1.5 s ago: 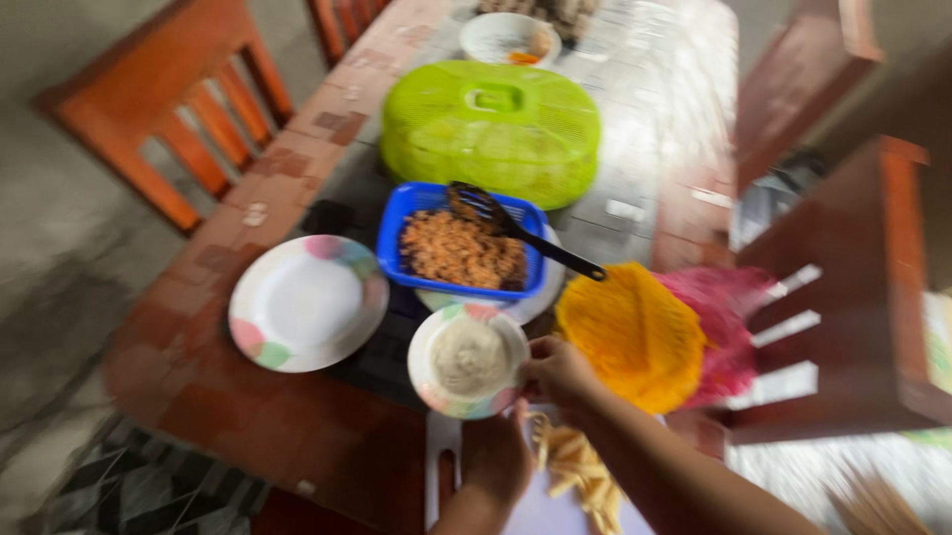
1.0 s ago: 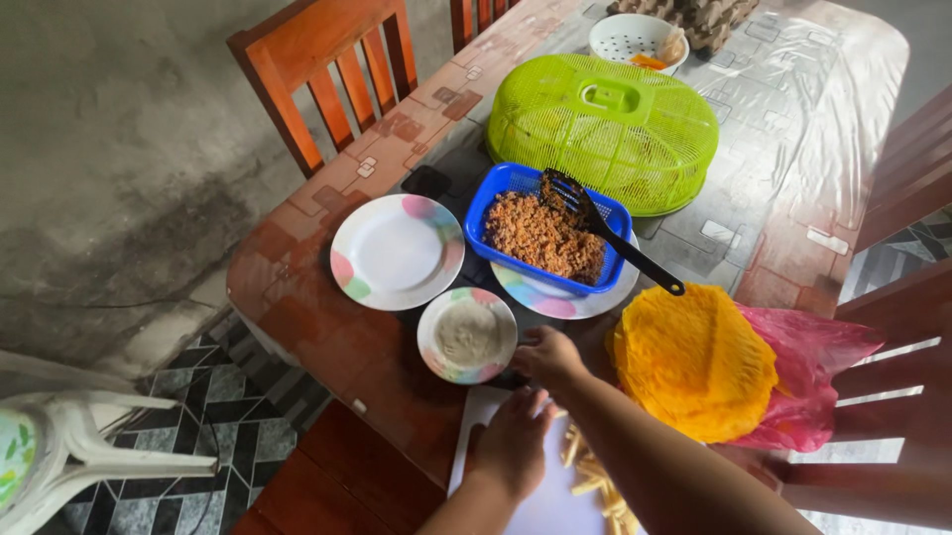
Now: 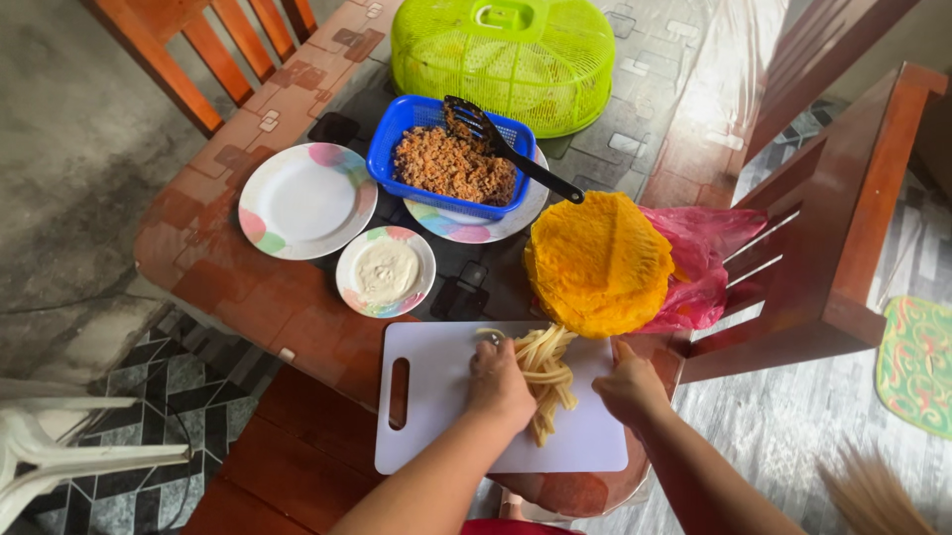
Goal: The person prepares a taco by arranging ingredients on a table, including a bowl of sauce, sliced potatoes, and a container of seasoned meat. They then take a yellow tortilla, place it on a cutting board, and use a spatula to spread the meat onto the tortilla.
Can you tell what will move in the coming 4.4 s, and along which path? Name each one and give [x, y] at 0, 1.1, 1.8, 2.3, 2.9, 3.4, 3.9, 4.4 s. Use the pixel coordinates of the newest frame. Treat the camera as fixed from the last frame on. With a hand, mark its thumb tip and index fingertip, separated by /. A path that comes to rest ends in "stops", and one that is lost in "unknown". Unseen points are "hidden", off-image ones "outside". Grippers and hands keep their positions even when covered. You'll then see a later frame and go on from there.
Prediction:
bunch of pale yellow potato strips: [543, 374] [581, 370] [589, 364] stops
yellow tortilla: [599, 263] [599, 263] [599, 263] [591, 241] [631, 209] [706, 147] [675, 207] [683, 207]
left hand: [526, 393]/[508, 345] [593, 397]/[566, 363] [519, 367]/[519, 356] [505, 324]/[507, 309] [518, 260]/[525, 247] [567, 265]/[588, 238] [592, 260]/[600, 239] [604, 209]/[598, 212]
right hand: [601, 380]/[608, 346] [600, 367]/[596, 339] [614, 359]/[615, 335] [603, 265]/[603, 253] [672, 188]/[666, 187] [756, 130]/[742, 118] [670, 232]/[666, 228] [631, 234]/[637, 211]

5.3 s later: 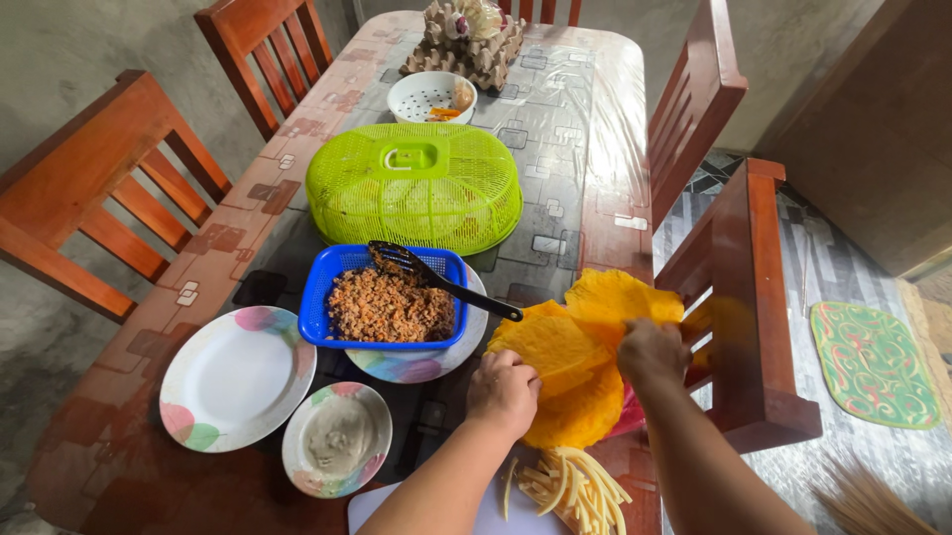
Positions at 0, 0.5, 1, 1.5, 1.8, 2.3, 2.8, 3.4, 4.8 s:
yellow tortilla: [553, 349] [562, 359] [482, 480] [468, 503] [586, 335] [621, 309] [629, 313] stops
yellow tortilla: hidden hidden [554, 372] [554, 372] [554, 372] [554, 372] [554, 372] [561, 365] [657, 257]
left hand: [538, 383]/[534, 378] [533, 324]/[534, 325] [447, 470]/[451, 444] [402, 487]/[413, 485] [498, 416]/[488, 393] [544, 402]/[546, 384] [539, 378]/[543, 369] [539, 372]/[544, 367] [514, 376]/[515, 349]
right hand: [633, 330]/[626, 323] [607, 320]/[591, 312] [512, 457]/[495, 445] [510, 484]/[495, 472] [614, 319]/[602, 307] [612, 344]/[617, 331] [579, 396]/[562, 362] [569, 374]/[566, 369] [671, 274]/[668, 260]

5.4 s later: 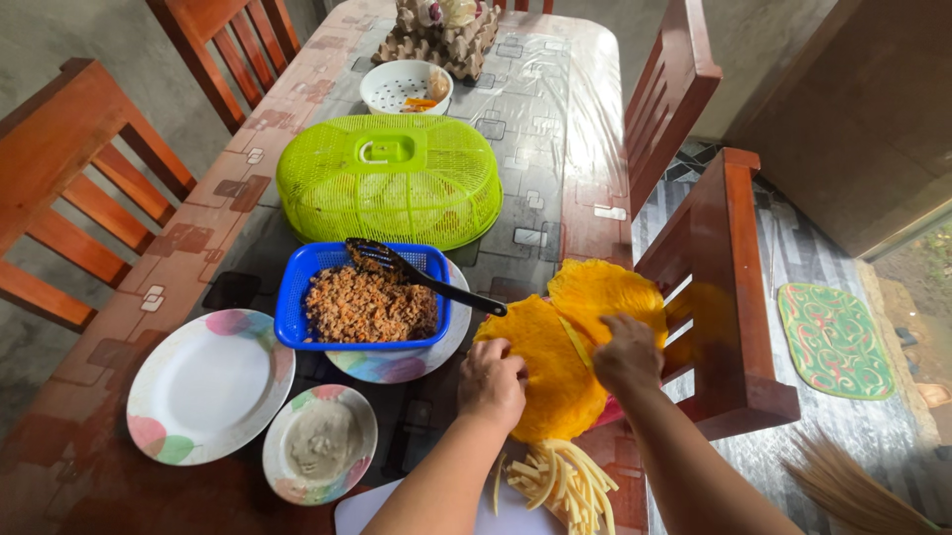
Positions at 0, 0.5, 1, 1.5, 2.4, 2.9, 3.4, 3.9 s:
yellow tortilla: [541, 367] [542, 361] [548, 355] [541, 339] [633, 238] [607, 291] stops
left hand: [524, 379]/[524, 371] [527, 336]/[524, 320] [512, 378]/[507, 351] [508, 365]/[504, 357] [510, 364]/[501, 329] [523, 341]/[515, 331] [515, 352]/[502, 323] [511, 363]/[506, 352]
right hand: [605, 343]/[599, 320] [562, 348]/[549, 335] [596, 310]/[585, 316] [554, 359]/[547, 331] [648, 261]/[644, 241] [575, 329]/[604, 296] [542, 347]/[538, 340] [610, 317]/[631, 304]

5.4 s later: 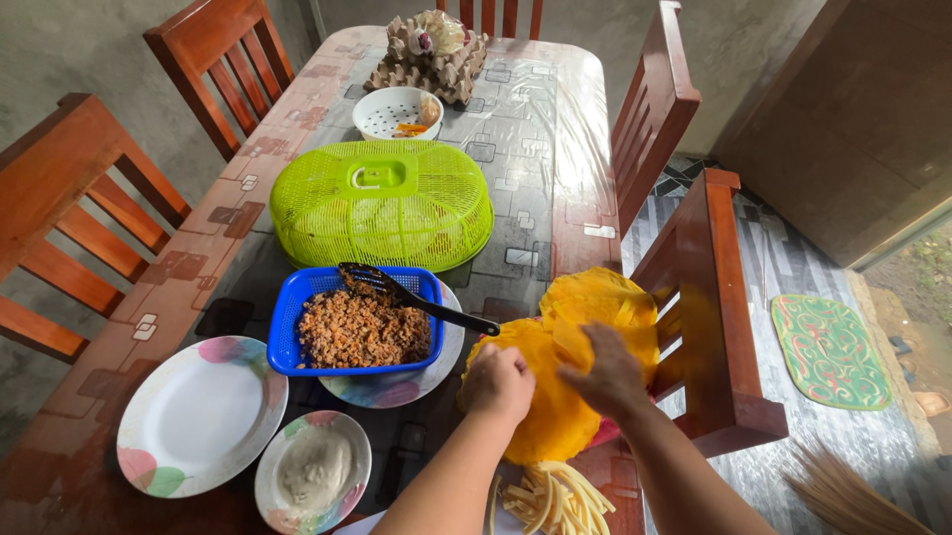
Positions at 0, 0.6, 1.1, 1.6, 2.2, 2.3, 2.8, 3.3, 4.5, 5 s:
yellow tortilla: [538, 386] [611, 306] [598, 314] [613, 311] stops
yellow tortilla: hidden [533, 386] [533, 386] [537, 375] outside outside outside outside outside outside
left hand: [524, 372]/[519, 370] [507, 394]/[473, 371] [499, 384]/[493, 369] [542, 362]/[537, 350] outside outside outside outside [353, 436]/[326, 400] [351, 388]/[319, 375]
right hand: [558, 367]/[582, 322] [624, 305]/[629, 282] [595, 365]/[604, 337] [564, 372]/[554, 320] outside outside outside outside [457, 334]/[445, 302] [461, 330]/[445, 307]

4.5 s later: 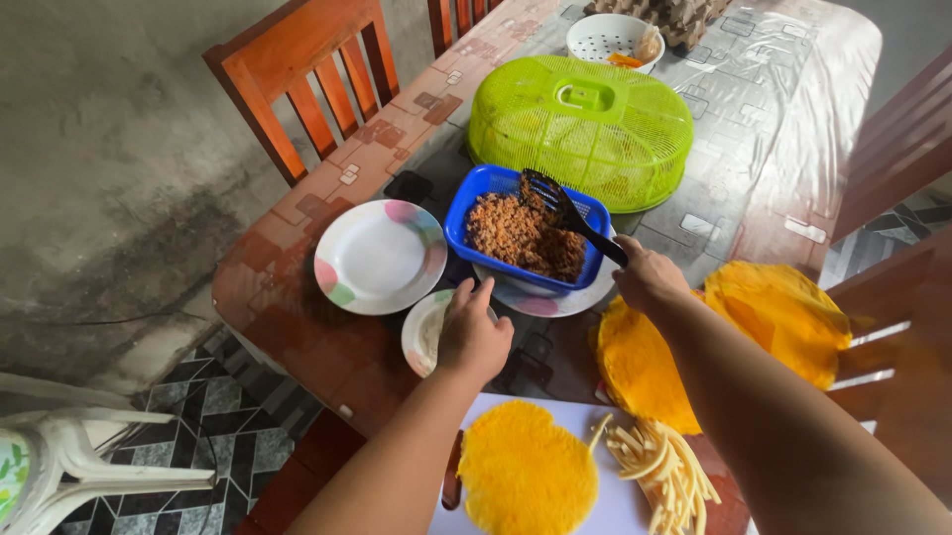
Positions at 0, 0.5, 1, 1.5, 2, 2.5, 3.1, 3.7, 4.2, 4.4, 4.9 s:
black slotted spatula: [580, 226] [589, 240] [576, 255] [572, 259] [588, 249] [603, 297] [609, 498] [613, 516] [616, 511] [613, 515] [612, 518]
left hand: [502, 318]/[487, 279] [503, 281]/[477, 260] [506, 285]/[481, 256] [509, 289]/[485, 256] [508, 299]/[488, 268] [471, 356]/[480, 335] [470, 487]/[461, 476] outside [479, 521]/[481, 510] [472, 511]/[474, 486] [471, 508]/[476, 493]
right hand: [619, 271]/[617, 237] [632, 267]/[621, 240] [617, 276]/[609, 261] [618, 280]/[604, 269] [637, 277]/[619, 269] [670, 345]/[648, 317] outside/[667, 503] outside/[671, 525] outside/[680, 528] outside/[680, 533] outside

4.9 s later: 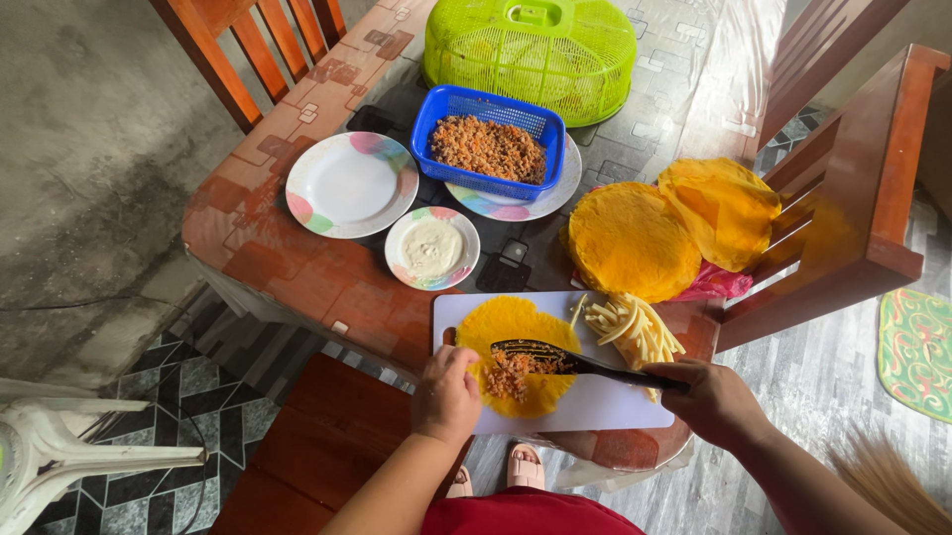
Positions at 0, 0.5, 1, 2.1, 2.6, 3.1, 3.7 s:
left hand: [470, 375]/[473, 361] [490, 388]/[493, 377] [507, 385]/[496, 386] [490, 397]/[487, 383] [482, 374]/[484, 360] [484, 375]/[495, 353] [489, 388]/[524, 373]
right hand: [663, 395]/[647, 369] [667, 397]/[649, 372] [667, 396]/[651, 371] [683, 402]/[664, 380] [666, 395]/[651, 374] [672, 402]/[655, 377] [678, 409]/[662, 382]

